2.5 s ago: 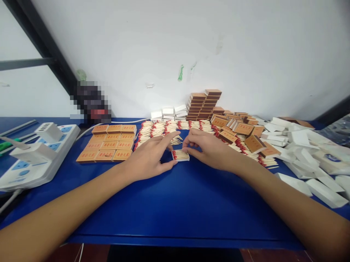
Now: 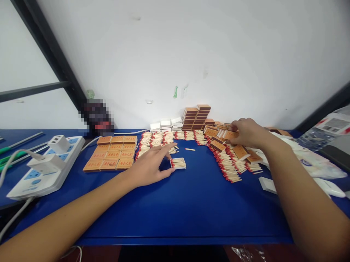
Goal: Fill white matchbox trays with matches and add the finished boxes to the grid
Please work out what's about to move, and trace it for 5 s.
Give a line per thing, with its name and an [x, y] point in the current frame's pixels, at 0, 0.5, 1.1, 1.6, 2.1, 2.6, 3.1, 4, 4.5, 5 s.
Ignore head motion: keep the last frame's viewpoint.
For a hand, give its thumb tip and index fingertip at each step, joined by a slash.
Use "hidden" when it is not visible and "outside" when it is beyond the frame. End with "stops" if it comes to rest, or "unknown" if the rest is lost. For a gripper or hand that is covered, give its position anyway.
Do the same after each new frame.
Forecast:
white tray filled with matches: [178, 164] [173, 153] [174, 155] [174, 154] [173, 151] [172, 147] [173, 149] [175, 164] hidden hidden
orange matchbox sleeve: [230, 136] [199, 150] [188, 155] [187, 153] [186, 149] [186, 146] [188, 148] [181, 163] [180, 167] [121, 138]
left hand: [173, 169]/[177, 145] [168, 159]/[170, 135] [170, 160]/[171, 136] [170, 160]/[172, 152] [170, 157]/[171, 148] [170, 155]/[168, 142] [170, 158]/[171, 144] [179, 175]/[180, 152] [180, 175]/[178, 161] [118, 133]/[116, 131]
right hand: [229, 140]/[232, 135] [198, 149]/[200, 153] [186, 163]/[186, 155] [186, 160]/[184, 152] [184, 156]/[181, 149] [182, 153]/[176, 142] [184, 153]/[176, 145] [178, 151]/[170, 157] [177, 152]/[168, 149] [185, 140]/[181, 140]

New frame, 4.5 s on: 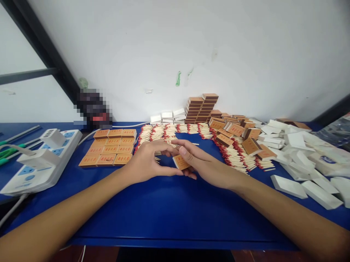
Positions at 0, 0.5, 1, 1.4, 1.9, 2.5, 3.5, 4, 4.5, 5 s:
orange matchbox sleeve: [182, 162] [117, 130] [97, 138] [98, 141] stops
left hand: [181, 171]/[180, 155] [113, 125]/[111, 123] [94, 142]/[91, 136] [96, 142]/[98, 128] [100, 140]/[101, 126] [107, 122]/[104, 126] [108, 126]/[103, 130] [106, 131]/[104, 131] [106, 124]/[105, 124] [164, 135]/[164, 136]
right hand: [179, 146]/[169, 143] [188, 133]/[183, 132] [187, 134]/[183, 136] [185, 137]/[180, 139] [185, 139]/[181, 143] [184, 139]/[186, 148] [184, 141]/[191, 152] [185, 141]/[191, 152] [185, 141]/[186, 148] [208, 128]/[208, 131]

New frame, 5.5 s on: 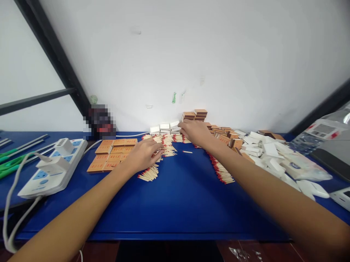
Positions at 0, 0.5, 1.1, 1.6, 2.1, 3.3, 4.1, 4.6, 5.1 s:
white matchbox tray: [175, 124] [176, 122] [178, 168] [178, 165] [178, 164] [176, 164] [176, 165] [176, 170] [173, 164]
red-tipped match: [188, 152] [188, 152] [187, 153] [181, 155] [177, 166] hidden hidden hidden hidden
pinch of red-tipped matches: hidden hidden hidden hidden hidden [178, 153] [181, 158] [173, 159] [173, 158]
left hand: [162, 151]/[163, 150] [163, 150]/[163, 151] [176, 176]/[172, 167] [175, 171]/[173, 164] [174, 169]/[172, 164] [172, 169]/[170, 165] [171, 169]/[171, 164] [170, 176]/[168, 171] [167, 168]/[163, 166]
right hand: [182, 130]/[181, 130] [181, 126]/[181, 127] [192, 153]/[193, 153] [187, 155]/[188, 157] [184, 163]/[185, 167] [181, 154]/[184, 157] [182, 158]/[183, 161] [172, 157]/[180, 161] [175, 157]/[178, 159]

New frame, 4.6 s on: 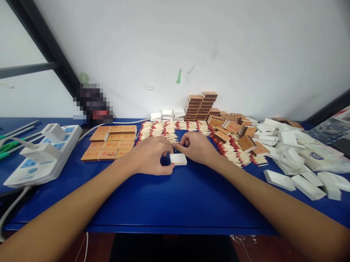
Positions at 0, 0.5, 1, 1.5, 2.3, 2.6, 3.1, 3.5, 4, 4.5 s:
white matchbox tray: [178, 159] [175, 152] [170, 138] [168, 136] [167, 142] [169, 142] [171, 145] [171, 146] [171, 147] [170, 140]
small bunch of matches: hidden hidden [147, 166] [143, 169] [165, 148] [171, 146] [172, 148] [171, 149] [172, 149] hidden
left hand: [171, 164]/[169, 159] [168, 157]/[164, 154] [163, 144]/[162, 141] [162, 142]/[159, 140] [163, 149]/[162, 144] [165, 149]/[166, 142] [165, 150]/[167, 142] [163, 150]/[167, 143] [164, 151]/[167, 144] [163, 145]/[161, 141]
right hand: [173, 144]/[182, 148] [177, 144]/[180, 147] [151, 170]/[153, 170] [145, 170]/[149, 169] [168, 149]/[170, 149] [176, 142]/[177, 142] [181, 146]/[181, 148] [178, 146]/[179, 149] [178, 144]/[179, 145] [151, 169]/[152, 169]

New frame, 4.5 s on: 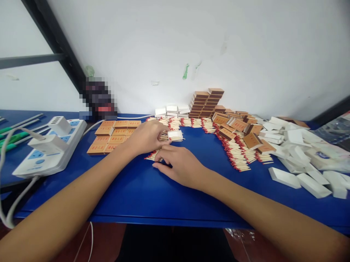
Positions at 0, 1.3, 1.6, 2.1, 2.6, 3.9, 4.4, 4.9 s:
small bunch of matches: hidden hidden hidden hidden [152, 158] [154, 160] [173, 138] hidden
red-tipped match: hidden hidden hidden hidden hidden hidden [172, 146] [212, 163]
right hand: [157, 163]/[157, 164] [157, 161]/[156, 161] [156, 161]/[156, 162] [156, 160]/[154, 162] [156, 161]/[154, 162] [161, 159]/[161, 163] [177, 139]/[176, 141] [208, 154]/[209, 150]

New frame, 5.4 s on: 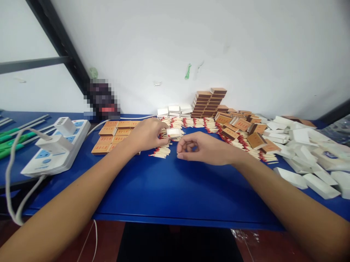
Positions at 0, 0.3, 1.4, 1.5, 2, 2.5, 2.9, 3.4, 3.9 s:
red-tipped match: [181, 162] [156, 161] hidden hidden hidden hidden hidden hidden hidden
small bunch of matches: hidden hidden [162, 154] [170, 142] [174, 136] hidden hidden hidden hidden
small bunch of matches: hidden hidden hidden hidden hidden [158, 156] [159, 158] [177, 138] hidden
right hand: [180, 158]/[181, 157] [157, 158]/[160, 159] [166, 152]/[166, 153] [173, 142]/[174, 143] [176, 138]/[177, 139] [166, 157]/[165, 160] [164, 158]/[165, 160] [182, 136]/[182, 138] [180, 144]/[176, 146]

